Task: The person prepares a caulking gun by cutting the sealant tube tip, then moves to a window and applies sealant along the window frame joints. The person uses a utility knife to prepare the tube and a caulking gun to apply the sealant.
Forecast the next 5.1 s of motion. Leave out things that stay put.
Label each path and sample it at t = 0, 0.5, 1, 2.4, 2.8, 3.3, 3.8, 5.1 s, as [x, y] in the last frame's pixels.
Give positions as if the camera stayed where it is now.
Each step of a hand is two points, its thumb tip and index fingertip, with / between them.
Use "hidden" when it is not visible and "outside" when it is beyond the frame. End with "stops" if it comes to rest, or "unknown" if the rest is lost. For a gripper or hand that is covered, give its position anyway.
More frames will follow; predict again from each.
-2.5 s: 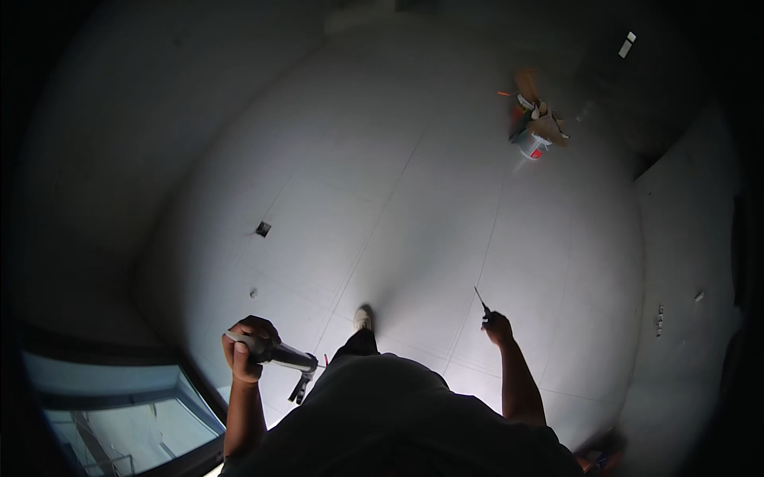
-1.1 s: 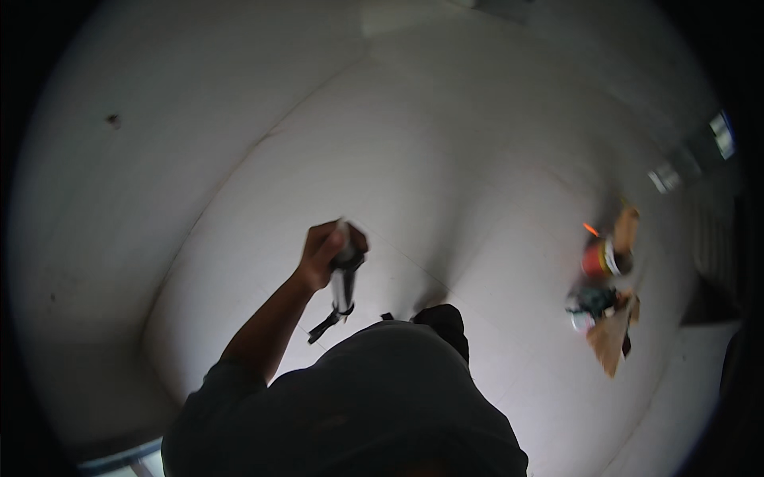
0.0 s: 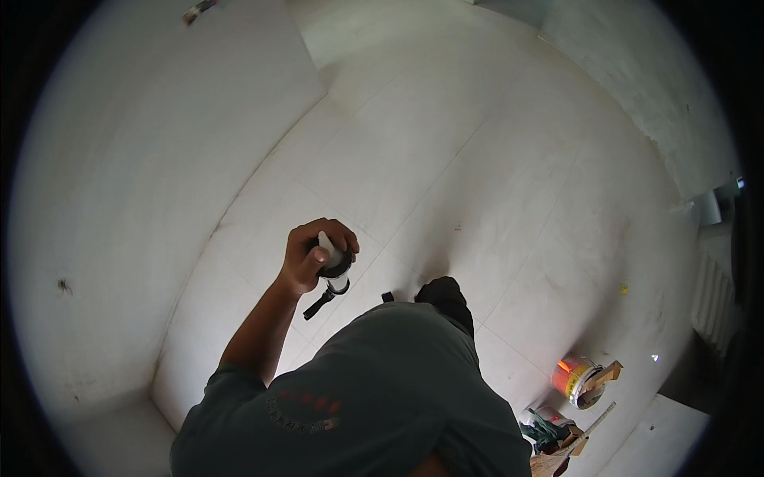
caulking gun with white nozzle: [333, 262] [437, 179] [481, 103] outside outside outside outside outside
utility knife with dark green handle: hidden [547, 243] [528, 252] hidden [519, 43] [500, 26] [484, 13] outside
left hand: [324, 252]/[342, 250] [423, 165]/[430, 180] [483, 96]/[478, 111] outside outside outside outside outside
right hand: [464, 390]/[465, 396] [540, 243]/[544, 251] [521, 254]/[528, 261] [533, 116]/[538, 129] [516, 39]/[521, 48] [501, 43]/[508, 52] [481, 10]/[486, 18] outside

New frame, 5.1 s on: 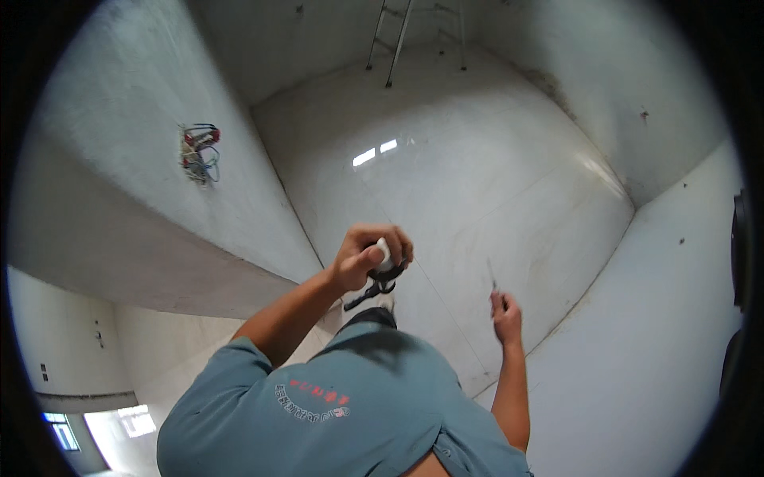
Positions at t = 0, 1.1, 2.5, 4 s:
caulking gun with white nozzle: [383, 265] [451, 136] [451, 147] [435, 149]
utility knife with dark green handle: [497, 287] [477, 133] [472, 146] [527, 173]
left hand: [377, 253]/[394, 266] [464, 145]/[458, 144] [462, 143]/[457, 157] [444, 141]/[442, 164]
right hand: [493, 294]/[494, 305] [482, 140]/[490, 126] [470, 154]/[490, 144] [525, 176]/[527, 188]

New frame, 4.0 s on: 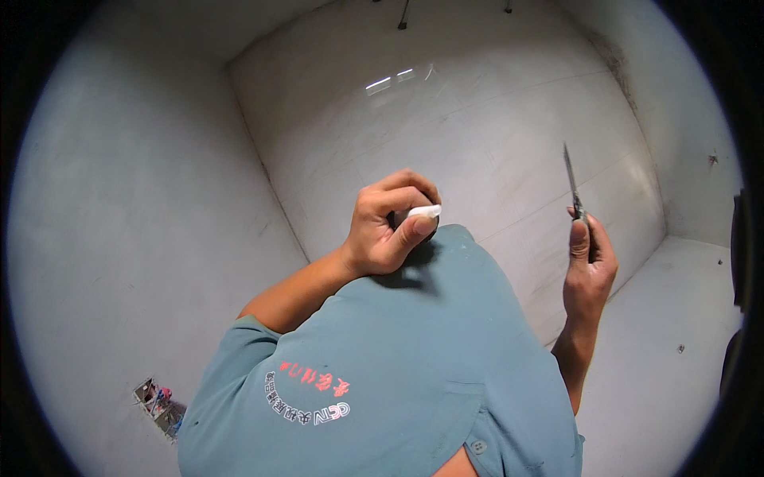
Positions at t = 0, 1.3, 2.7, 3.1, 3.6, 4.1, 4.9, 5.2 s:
caulking gun with white nozzle: [412, 218] [457, 191] [473, 239] [441, 259] [438, 293] [423, 314] [411, 321] [412, 320]
utility knife with dark green handle: [577, 203] [534, 180] [531, 203] [540, 272] [476, 322] [458, 341] [456, 339] [448, 347]
left hand: [428, 227]/[429, 224] [497, 190]/[496, 197] [506, 270]/[495, 243] [464, 266]/[468, 256] [454, 325]/[454, 290] [437, 345]/[445, 308] [428, 352]/[438, 308] [422, 367]/[427, 314]
right hand: [576, 224]/[573, 221] [487, 208]/[496, 204] [463, 274]/[490, 221] [540, 318]/[552, 271] [480, 351]/[527, 314] [464, 368]/[512, 331] [456, 364]/[496, 339] [451, 372]/[487, 352]

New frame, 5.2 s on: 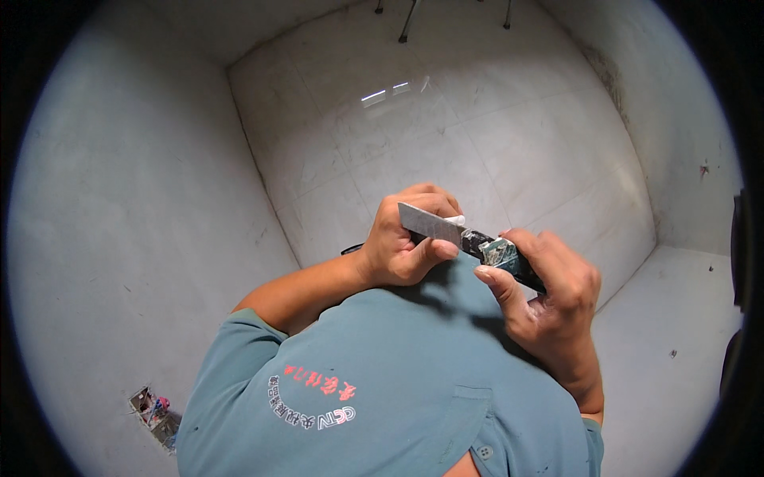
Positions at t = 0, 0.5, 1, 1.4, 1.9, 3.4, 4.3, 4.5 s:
caulking gun with white nozzle: [436, 227] [429, 243] [409, 234] [431, 241] [437, 253] [417, 301] [415, 289] [396, 287]
utility knife with dark green handle: [473, 243] [472, 253] [537, 239] [492, 267] [479, 278] [454, 322] [467, 311] [487, 282]
left hand: [453, 257]/[445, 234] [458, 266]/[441, 247] [434, 248]/[430, 246] [448, 254]/[446, 248] [449, 275]/[444, 261] [429, 359]/[425, 300] [449, 328]/[428, 293] [432, 314]/[411, 289]
right hand: [479, 270]/[510, 245] [479, 280]/[509, 258] [531, 265]/[549, 249] [492, 298]/[526, 256] [482, 307]/[517, 265] [459, 348]/[497, 309] [469, 334]/[501, 303] [488, 313]/[520, 290]

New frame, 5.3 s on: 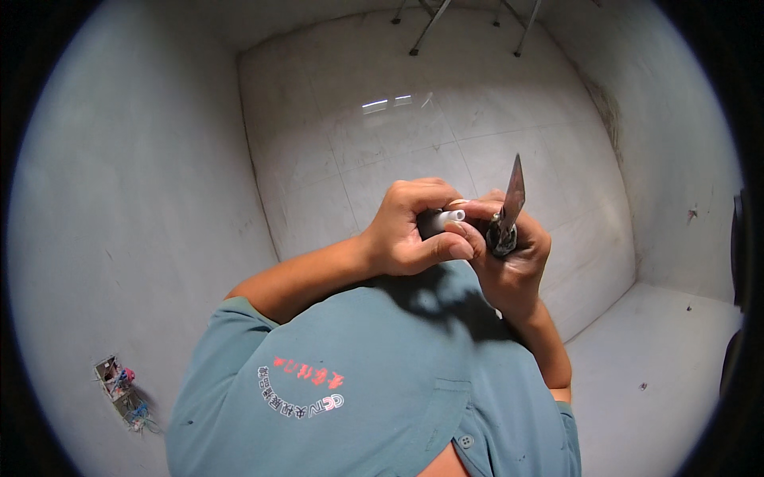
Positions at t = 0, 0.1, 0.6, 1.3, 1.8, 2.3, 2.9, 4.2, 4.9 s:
caulking gun with white nozzle: [436, 222] [436, 223] [447, 232] [435, 211] [377, 182] [379, 104] outside outside outside
utility knife with dark green handle: [506, 221] [506, 226] [529, 264] [507, 229] [446, 193] [413, 103] outside outside outside
metal stepladder: [466, 16] [466, 16] [466, 16] [466, 16] [466, 16] [466, 16] [466, 16] [466, 16] outside
left hand: [464, 264]/[460, 220] [467, 259]/[459, 223] [473, 254]/[472, 233] [461, 244]/[462, 196] [391, 202]/[424, 153] [381, 100]/[401, 98] outside outside outside
right hand: [450, 231]/[461, 214] [450, 235]/[464, 212] [462, 233]/[475, 220] [445, 216]/[455, 198] [386, 187]/[395, 172] [379, 106]/[383, 102] outside outside outside

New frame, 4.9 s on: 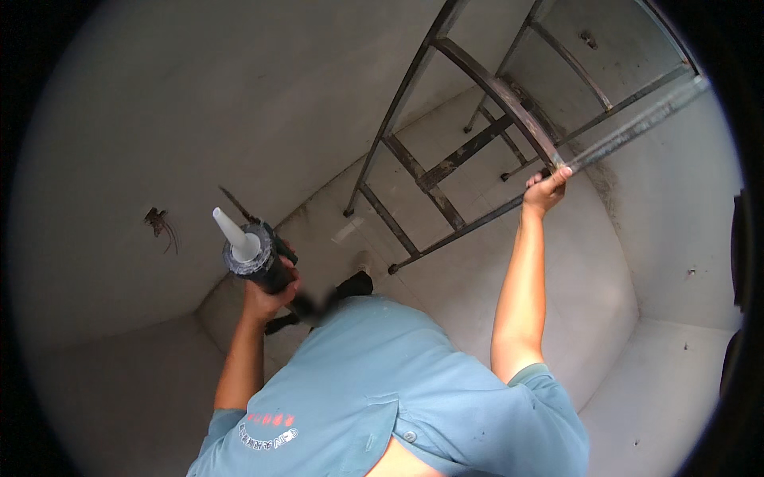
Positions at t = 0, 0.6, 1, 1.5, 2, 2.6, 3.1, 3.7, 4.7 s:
caulking gun with white nozzle: [263, 265] [285, 145] [291, 108] [270, 121] [280, 117] outside outside outside outside
utility knife with dark green handle: [255, 223] [294, 106] [295, 68] [262, 73] [272, 70] outside outside outside outside
metal stepladder: [507, 113] [519, 100] [522, 104] [560, 44] hidden hidden hidden hidden hidden
left hand: [297, 286]/[287, 264] [305, 172]/[304, 147] [317, 133]/[312, 113] [300, 140]/[287, 118] [304, 132]/[293, 116] [402, 4]/outside outside outside outside
right hand: [571, 169]/[547, 162] [578, 190]/[550, 178] [574, 195]/[547, 184] [604, 157]/[601, 146] unknown

